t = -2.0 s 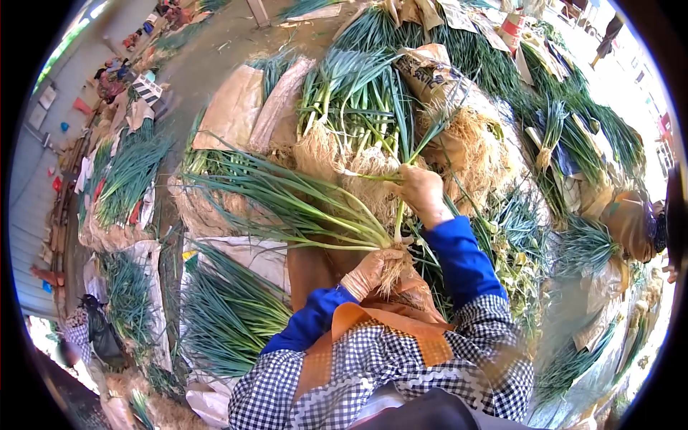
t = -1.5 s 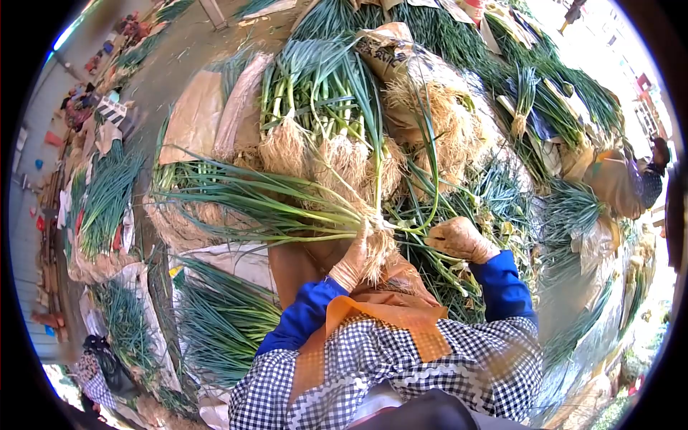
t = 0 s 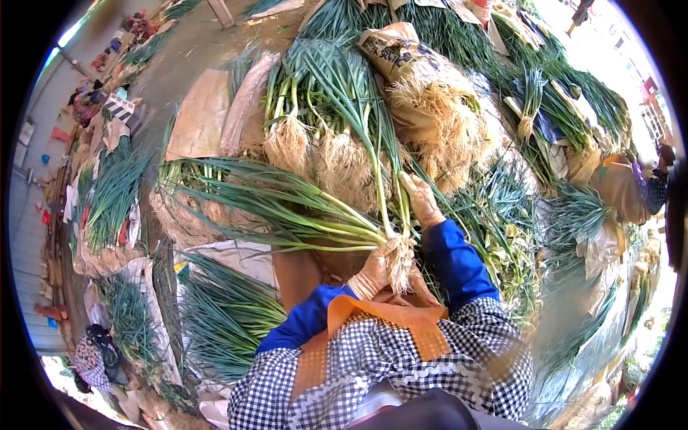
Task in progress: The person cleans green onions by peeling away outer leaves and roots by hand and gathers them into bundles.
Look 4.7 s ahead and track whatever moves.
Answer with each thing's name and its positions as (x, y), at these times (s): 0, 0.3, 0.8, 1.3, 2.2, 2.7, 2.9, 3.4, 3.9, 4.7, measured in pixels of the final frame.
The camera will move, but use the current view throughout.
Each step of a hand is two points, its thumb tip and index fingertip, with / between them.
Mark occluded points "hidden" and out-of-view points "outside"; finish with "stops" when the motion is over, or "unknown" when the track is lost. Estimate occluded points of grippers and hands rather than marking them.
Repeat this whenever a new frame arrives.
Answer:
large bunch of green onions: (320, 217) (320, 218) (311, 213) (296, 206) (323, 220) (307, 217) (298, 217) (299, 220) (295, 220) (191, 162)
left hand: (396, 241)/(408, 239) (391, 236)/(402, 235) (380, 224)/(393, 223) (365, 214)/(374, 213) (400, 242)/(408, 241) (376, 241)/(390, 243) (368, 244)/(382, 241) (358, 254)/(373, 250) (347, 257)/(359, 250) (246, 186)/(261, 162)
right hand: (404, 178)/(398, 183) (422, 207)/(418, 216) (439, 209)/(448, 202) (465, 241)/(468, 243) (435, 233)/(428, 240) (457, 228)/(467, 225) (397, 202)/(396, 207) (431, 230)/(433, 210) (474, 250)/(476, 246) (386, 145)/(381, 154)

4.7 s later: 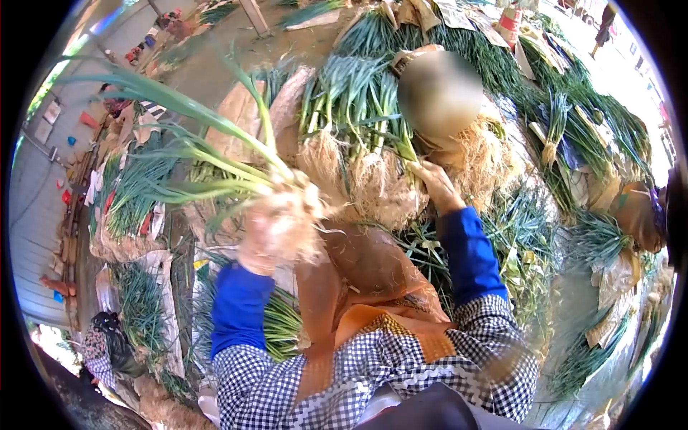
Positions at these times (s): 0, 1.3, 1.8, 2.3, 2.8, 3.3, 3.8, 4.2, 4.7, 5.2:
large bunch of green onions: (231, 167) (335, 219) (344, 222) (341, 222) (334, 222) (336, 223) (255, 207) (262, 204) (353, 234) (356, 232)
left hand: (281, 194)/(296, 174) (394, 256)/(403, 245) (400, 255)/(410, 247) (396, 253)/(405, 245) (389, 253)/(400, 246) (386, 252)/(400, 250) (306, 250)/(323, 247) (313, 235)/(327, 249) (417, 274)/(423, 271) (411, 269)/(419, 264)
right hand: (412, 167)/(407, 175) (410, 196)/(408, 198) (488, 255)/(487, 265) (420, 257)/(421, 258) (397, 213)/(386, 223) (447, 263)/(454, 262) (401, 161)/(413, 162) (448, 214)/(442, 213) (418, 228)/(433, 227) (511, 270)/(512, 274)

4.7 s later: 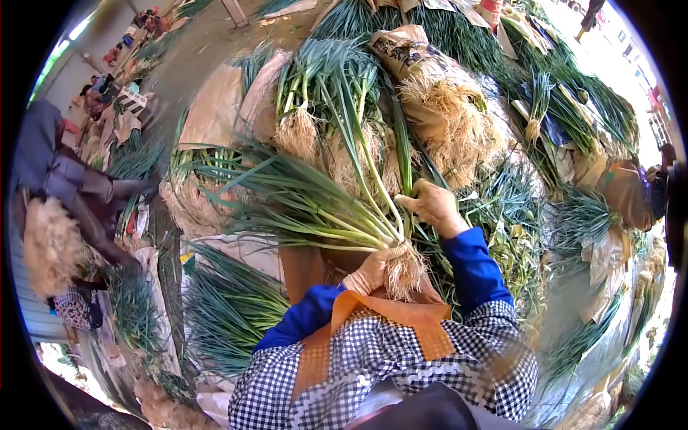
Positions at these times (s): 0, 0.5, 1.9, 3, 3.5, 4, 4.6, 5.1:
large bunch of green onions: (335, 210) (339, 208) (287, 192) (329, 196) (330, 200) (335, 203) (337, 199) (332, 191)
left hand: (403, 247)/(409, 244) (397, 243)/(405, 237) (299, 243)/(327, 223) (369, 244)/(389, 226) (374, 248)/(390, 234) (390, 248)/(399, 240) (384, 241)/(394, 229) (381, 240)/(391, 233)
right hand: (402, 200)/(417, 199) (500, 242)/(501, 246) (393, 149)/(395, 138) (420, 180)/(431, 182) (426, 195)/(417, 204) (408, 224)/(415, 224) (467, 229)/(474, 223) (454, 256)/(459, 257)

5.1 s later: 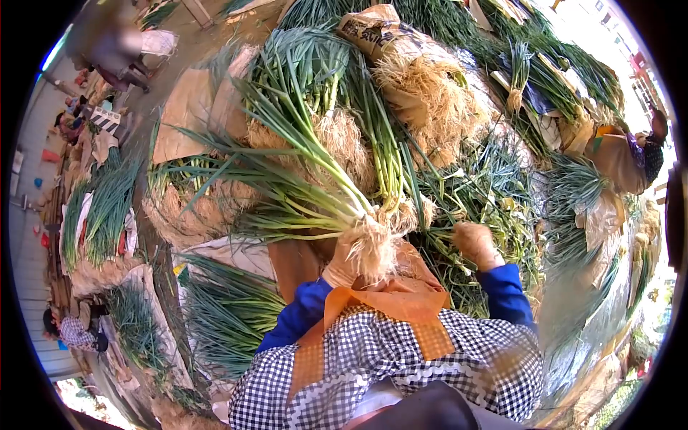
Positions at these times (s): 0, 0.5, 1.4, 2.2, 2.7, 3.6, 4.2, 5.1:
large bunch of green onions: (312, 185) (282, 194) (310, 184) (312, 184) (309, 185) (230, 178) (197, 191) (180, 206)
small bunch of green onions: (391, 159) (380, 139) (395, 165) stops
left hand: (368, 230)/(378, 221) (310, 242)/(344, 228) (359, 230)/(380, 223) (349, 223)/(367, 212) (349, 224)/(363, 216) (199, 238)/(224, 195) (173, 272)/(222, 195) (151, 274)/(160, 225)
right hand: (446, 237)/(451, 237) (370, 165)/(390, 158) (470, 190)/(477, 193) (472, 207)/(478, 207) (386, 244)/(391, 240) (344, 237)/(337, 243) (223, 222)/(218, 200) (316, 218)/(321, 202)

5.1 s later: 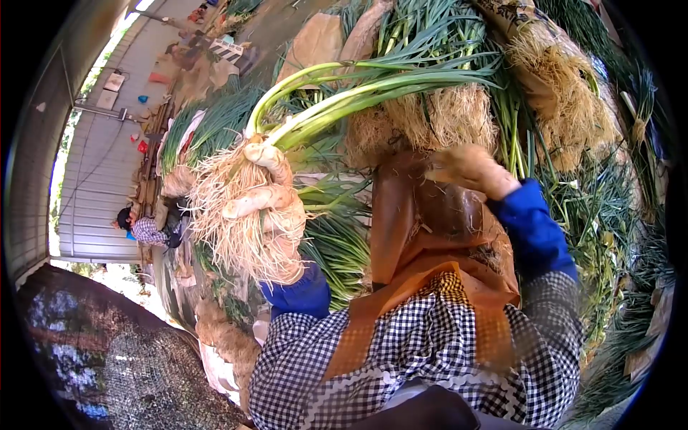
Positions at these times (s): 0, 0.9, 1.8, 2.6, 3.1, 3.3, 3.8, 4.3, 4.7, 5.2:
large bunch of green onions: (285, 129) (158, 219) (334, 272) (311, 287) (311, 287) (311, 287) hidden hidden hidden hidden
small bunch of green onions: (514, 140) (514, 140) (514, 140) hidden hidden hidden (496, 124) (505, 135) stops
left hand: (230, 178)/(252, 136) (126, 232)/(121, 222) (367, 298)/(368, 296) (441, 241)/(453, 234) (345, 282)/(343, 282) (356, 289)/(351, 291) (355, 245)/(362, 245) (494, 200)/(503, 207) (474, 177)/(478, 186) (467, 186)/(482, 182)
right hand: (421, 178)/(431, 165) (495, 132)/(493, 138) (601, 241)/(604, 245) (511, 178)/(522, 175) (518, 179)/(526, 175) (507, 181)/(516, 177) (497, 174)/(492, 172) (499, 172)/(496, 177) (585, 219)/(584, 231) (506, 164)/(514, 169)

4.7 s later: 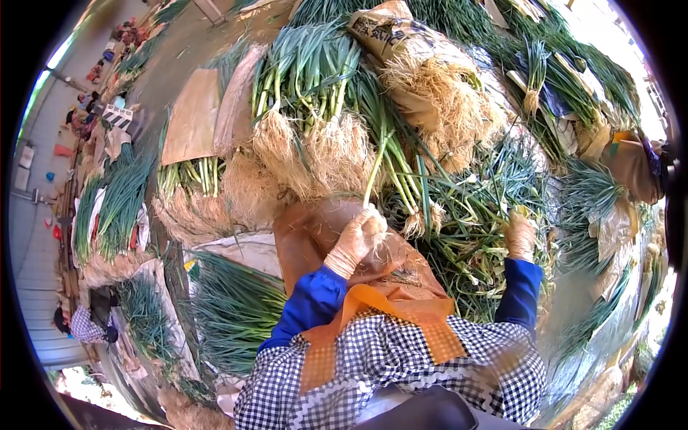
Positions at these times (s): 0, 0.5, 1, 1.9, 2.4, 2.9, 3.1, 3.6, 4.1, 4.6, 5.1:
small bunch of green onions: (391, 161) (390, 157) (388, 160) (378, 178) (371, 177) (369, 178) (367, 178) (367, 180) (368, 176) (368, 177) (374, 178)
left hand: (369, 209)/(375, 216) (365, 219)/(378, 209) (408, 224)/(410, 219) (392, 229)/(397, 221) (392, 230)/(393, 219) (379, 233)/(388, 229) (377, 233)/(384, 226) (380, 232)/(383, 226) (384, 231)/(386, 222) (378, 232)/(377, 222) (392, 237)/(389, 224)
right hand: (490, 206)/(493, 215) (398, 185)/(407, 186) (394, 176)/(402, 182) (463, 198)/(465, 196) (377, 179)/(374, 187) (470, 223)/(475, 224) (392, 189)/(396, 174) (447, 241)/(440, 252) (378, 212)/(390, 207) (381, 212)/(388, 199) (385, 213)/(395, 213)

